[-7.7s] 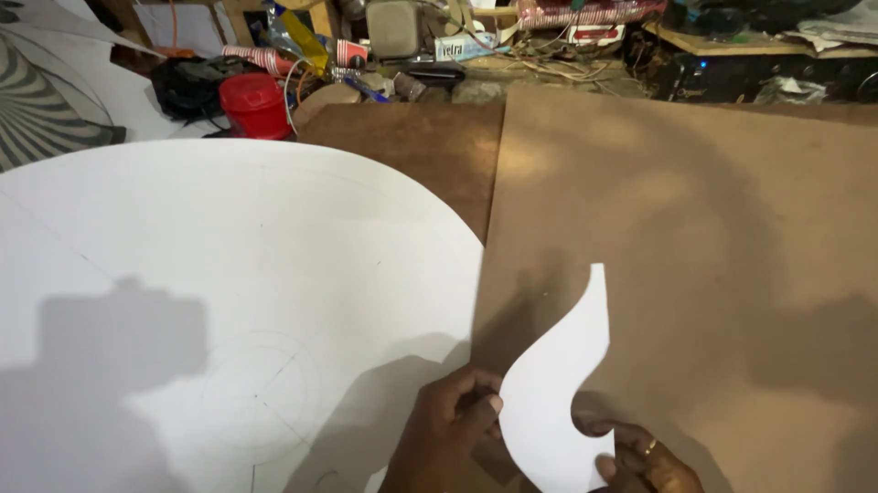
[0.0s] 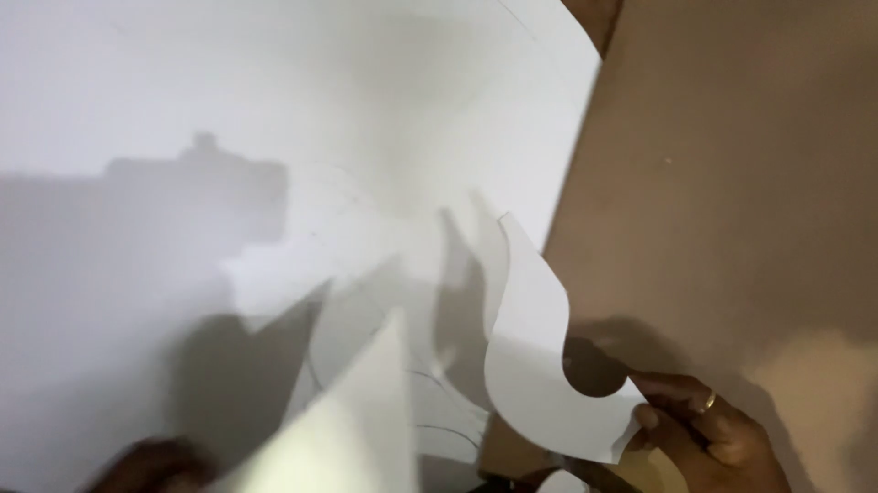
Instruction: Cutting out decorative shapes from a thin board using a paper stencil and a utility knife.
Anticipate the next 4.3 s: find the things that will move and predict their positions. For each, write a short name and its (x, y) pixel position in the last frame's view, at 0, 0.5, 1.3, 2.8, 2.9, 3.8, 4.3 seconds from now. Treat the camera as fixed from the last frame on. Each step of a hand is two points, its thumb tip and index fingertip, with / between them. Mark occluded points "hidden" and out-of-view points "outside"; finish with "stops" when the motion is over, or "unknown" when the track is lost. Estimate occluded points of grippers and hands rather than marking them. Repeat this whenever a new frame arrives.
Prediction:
curved white paper stencil: (531, 356) (430, 356) (224, 354) (299, 362) (311, 360) (317, 364) (369, 361)
white sheet with leaf sketch: (343, 431) (497, 460) (290, 439) (355, 446) (355, 449) (365, 449) (416, 460)
red pencil: hidden hidden hidden (527, 481) (527, 481) (513, 473) (592, 473)
left hand: (231, 467)/(228, 450) (373, 432)/(395, 402) (164, 448)/(187, 422) (230, 443)/(247, 432) (231, 449)/(254, 430) (237, 441)/(266, 417) (297, 434)/(330, 416)
right hand: (641, 402)/(628, 383) (580, 405)/(568, 364) (539, 485)/(534, 458) unknown

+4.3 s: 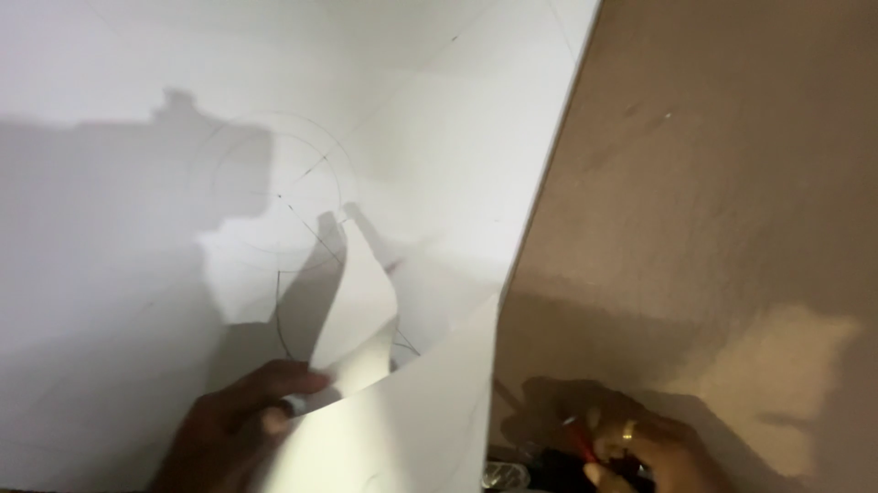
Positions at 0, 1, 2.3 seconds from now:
curved white paper stencil: (355, 333) (583, 289) (534, 433)
white sheet with leaf sketch: (405, 431) (598, 407) (510, 297)
red pencil: (582, 441) (829, 406) (574, 473)
left hand: (280, 409)/(314, 390) (510, 399)/(533, 342) (405, 310)/(406, 283)
right hand: (591, 466)/(602, 461) (777, 448)/(772, 423) unknown

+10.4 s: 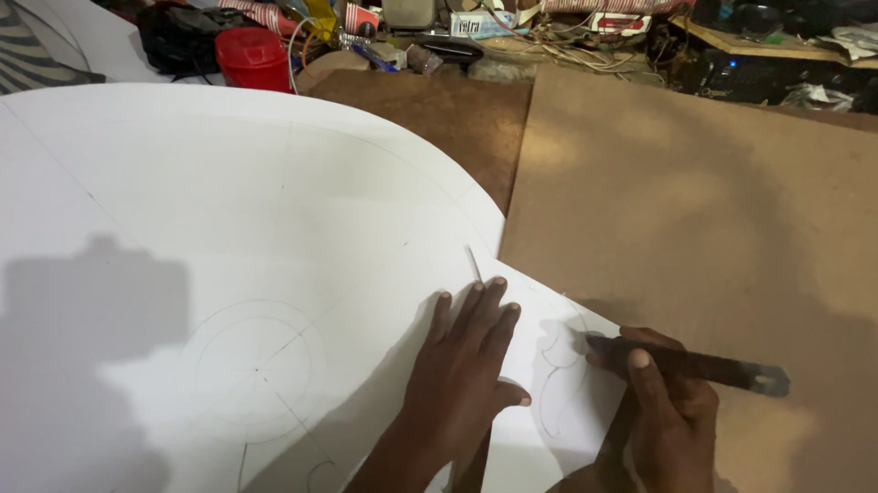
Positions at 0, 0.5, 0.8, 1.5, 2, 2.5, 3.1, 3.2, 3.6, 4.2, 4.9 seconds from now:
utility knife blade with dark wrapped grip: (683, 363) (665, 327) (614, 239) (600, 237) (554, 225) (558, 224) (561, 230) (561, 229) (570, 228) (572, 236) (556, 253)
left hand: (526, 403)/(512, 309) (514, 399)/(520, 291) (506, 406)/(523, 301) (511, 406)/(523, 302) (508, 400)/(527, 298) (510, 399)/(527, 295) (509, 399)/(524, 297) (508, 399)/(524, 298) (508, 397)/(523, 295) (507, 399)/(524, 295) (508, 397)/(534, 297)
right hand: (635, 353)/(624, 336) (619, 322)/(608, 309) (577, 259)/(570, 250) (564, 258)/(557, 249) (546, 249)/(549, 241) (544, 256)/(553, 252) (549, 264)/(565, 271) (551, 265)/(572, 275) (554, 264)/(571, 275) (560, 269)/(563, 273) (552, 278)/(568, 275)

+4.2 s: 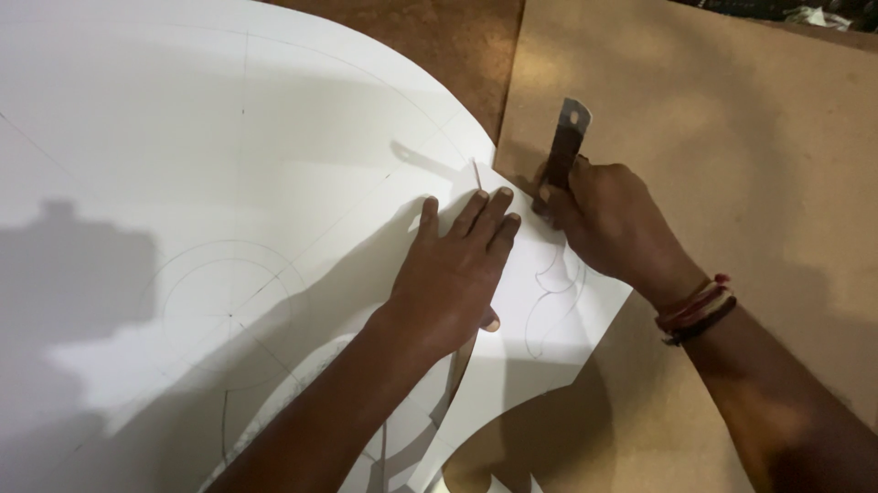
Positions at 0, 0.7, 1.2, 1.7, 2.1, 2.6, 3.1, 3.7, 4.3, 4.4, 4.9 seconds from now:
white sheet with leaf sketch: (542, 307) (542, 307) (542, 307) (542, 307) (542, 307) (542, 307) (542, 307) (548, 312) (575, 314) (590, 304) (592, 305)
utility knife blade with dark wrapped grip: (564, 151) (546, 170) (556, 168) (575, 170) (587, 176) (602, 187) (621, 197) (624, 211) (600, 216) (595, 213) (591, 216)
left hand: (489, 322)/(509, 216) (491, 320)/(521, 218) (491, 320)/(521, 219) (492, 320)/(522, 220) (489, 319)/(523, 219) (490, 319)/(523, 220) (493, 316)/(527, 216) (507, 289)/(535, 207) (509, 286)/(520, 221) (511, 291)/(515, 227) (552, 325)/(543, 247)
right hand: (549, 187)/(553, 192) (540, 197)/(557, 195) (551, 195)/(563, 199) (567, 200)/(571, 201) (577, 209)/(575, 216) (580, 220)/(574, 214) (590, 229)/(583, 230) (591, 238)/(591, 234) (591, 247)/(585, 230) (588, 244)/(584, 232) (584, 244)/(592, 245)

